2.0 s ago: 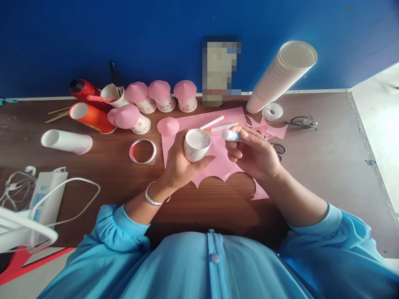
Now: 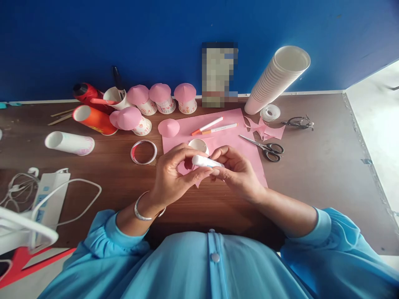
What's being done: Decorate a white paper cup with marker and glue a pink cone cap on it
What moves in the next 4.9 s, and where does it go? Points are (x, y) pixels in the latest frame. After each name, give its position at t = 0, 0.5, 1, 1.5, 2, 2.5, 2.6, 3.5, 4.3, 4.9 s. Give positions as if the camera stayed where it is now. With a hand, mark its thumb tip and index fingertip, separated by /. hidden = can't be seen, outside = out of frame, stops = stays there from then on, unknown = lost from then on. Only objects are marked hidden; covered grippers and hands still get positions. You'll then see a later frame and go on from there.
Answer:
white paper cup with marker drawings: (198, 149) (198, 149) (198, 149) (198, 149) (198, 151) (196, 149) (194, 147) (202, 159) (200, 157) (201, 152)
glue tube with blue label: (208, 163) (205, 161) (205, 163) (209, 163) (232, 140) (236, 141) (235, 141) (241, 142) (239, 148) (245, 147)
left hand: (214, 170)/(206, 161) (211, 165)/(201, 163) (214, 169)/(204, 165) (216, 170)/(208, 163) (197, 167)/(196, 133) (202, 156)/(202, 144) (202, 154)/(200, 142) (215, 171)/(206, 148) (212, 165)/(203, 146) (215, 165)/(200, 140)
right hand: (211, 170)/(214, 161) (210, 173)/(211, 167) (219, 167)/(210, 176) (220, 172)/(208, 163) (232, 143)/(233, 142) (238, 143)/(236, 141) (237, 143)/(236, 139) (239, 144)/(236, 142) (231, 151)/(233, 147) (237, 153)/(240, 144)

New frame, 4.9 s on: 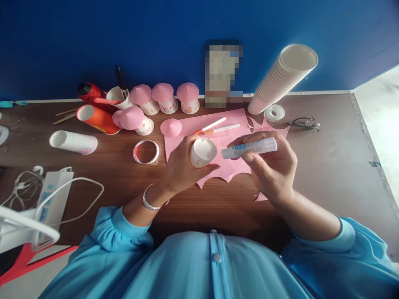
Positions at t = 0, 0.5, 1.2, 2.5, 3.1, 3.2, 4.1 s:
white paper cup with marker drawings: (203, 153) (207, 156) (209, 157) (206, 153) (204, 153) (204, 153) (204, 163)
glue tube with blue label: (249, 149) (233, 165) (228, 177) (226, 175) (231, 171) (232, 170) (244, 139)
left hand: (217, 166)/(202, 140) (218, 167)/(208, 151) (210, 164)/(206, 151) (212, 160)/(205, 141) (218, 164)/(205, 143) (220, 164)/(205, 143) (216, 172)/(216, 161)
right hand: (241, 155)/(244, 146) (221, 174)/(225, 161) (219, 175)/(216, 171) (221, 174)/(216, 169) (225, 169)/(219, 168) (225, 169)/(220, 167) (233, 144)/(239, 136)

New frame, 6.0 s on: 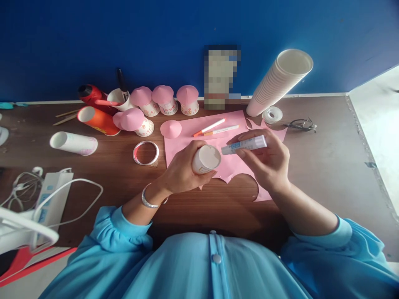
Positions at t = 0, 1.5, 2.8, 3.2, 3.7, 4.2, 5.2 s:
white paper cup with marker drawings: (206, 160) (212, 166) (212, 162) (202, 162) stops
glue tube with blue label: (244, 145) (240, 150) (252, 142) (239, 140) (235, 147) (204, 184) (207, 189)
left hand: (213, 170)/(208, 150) (213, 166)/(212, 155) (222, 178)/(214, 151) (208, 172)/(204, 150) (174, 163)/(176, 158) (203, 192)/(205, 179) (205, 195)/(206, 187)
right hand: (233, 150)/(237, 143) (230, 154)/(231, 148) (242, 149)/(248, 139) (246, 136)/(241, 137) (239, 151)/(234, 146) (210, 190)/(208, 186) (210, 198)/(212, 188)

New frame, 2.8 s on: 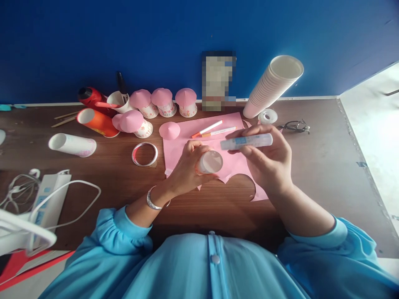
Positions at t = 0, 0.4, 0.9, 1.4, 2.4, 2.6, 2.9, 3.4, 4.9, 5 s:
white paper cup with marker drawings: (210, 163) (200, 163) stops
glue tube with blue label: (247, 142) (236, 140) (232, 148) (202, 183) (205, 188) (207, 193) (205, 195) (203, 200) (218, 184) (210, 190)
small glue tube cap: hidden hidden hidden hidden hidden hidden hidden (189, 195) (182, 192) (199, 182)
left hand: (220, 178)/(212, 152) (206, 173)/(202, 150) (173, 164)/(175, 158) (201, 191)/(204, 179) (203, 194)/(204, 186) (204, 198)/(203, 193) (203, 199)/(198, 198) (198, 204)/(197, 203) (202, 203)/(197, 182) (211, 204)/(211, 185)
right hand: (238, 148)/(244, 139) (242, 136)/(238, 138) (235, 151)/(231, 147) (208, 189)/(206, 185) (208, 197)/(210, 187) (214, 201)/(209, 192) (209, 211)/(208, 187) (208, 210)/(203, 199) (229, 190)/(217, 189) (221, 194)/(212, 197)

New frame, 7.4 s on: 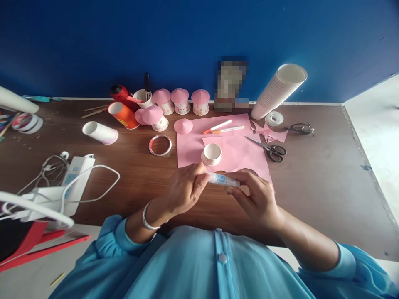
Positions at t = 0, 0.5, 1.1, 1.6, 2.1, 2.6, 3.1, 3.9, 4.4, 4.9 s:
glue tube with blue label: (223, 180) (231, 136) stops
pink paper cone cap: (183, 126) (183, 126) (186, 120) (186, 116) (227, 148) (218, 141) (217, 141) (217, 139) (216, 139) (214, 143)
left hand: (209, 172)/(202, 184) (189, 135)/(187, 119) (183, 129)/(183, 115) (178, 119)/(182, 114) (214, 162)/(221, 171) (202, 142)/(197, 154) (208, 147)/(202, 155) (208, 148)/(201, 155) (207, 149)/(202, 156) (198, 147)/(194, 155)
right hand: (228, 184)/(223, 177) (237, 139)/(234, 134) (238, 140)/(237, 131) (241, 138)/(238, 134) (231, 148)/(234, 165) (227, 146)/(229, 160) (223, 148)/(226, 161) stops

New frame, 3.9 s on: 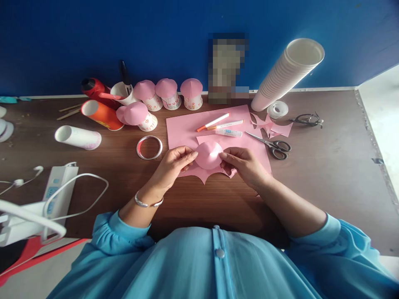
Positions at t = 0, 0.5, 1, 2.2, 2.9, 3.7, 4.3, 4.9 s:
pink paper cone cap: (209, 154) (208, 154) (206, 153) (197, 157) (198, 157) (198, 157) (197, 159) (168, 121)
left hand: (202, 153)/(195, 159) (201, 154)/(196, 161) (191, 150)/(188, 159) (204, 164)/(204, 148) (202, 165)/(200, 154) (200, 164)/(201, 154) (202, 164)/(202, 154) (189, 138)/(190, 123)
right hand: (218, 153)/(224, 166) (218, 153)/(223, 166) (219, 153)/(223, 167) (200, 160)/(191, 150) (197, 166)/(192, 156) (194, 165)/(188, 155) (195, 164)/(188, 157) (221, 139)/(224, 120)

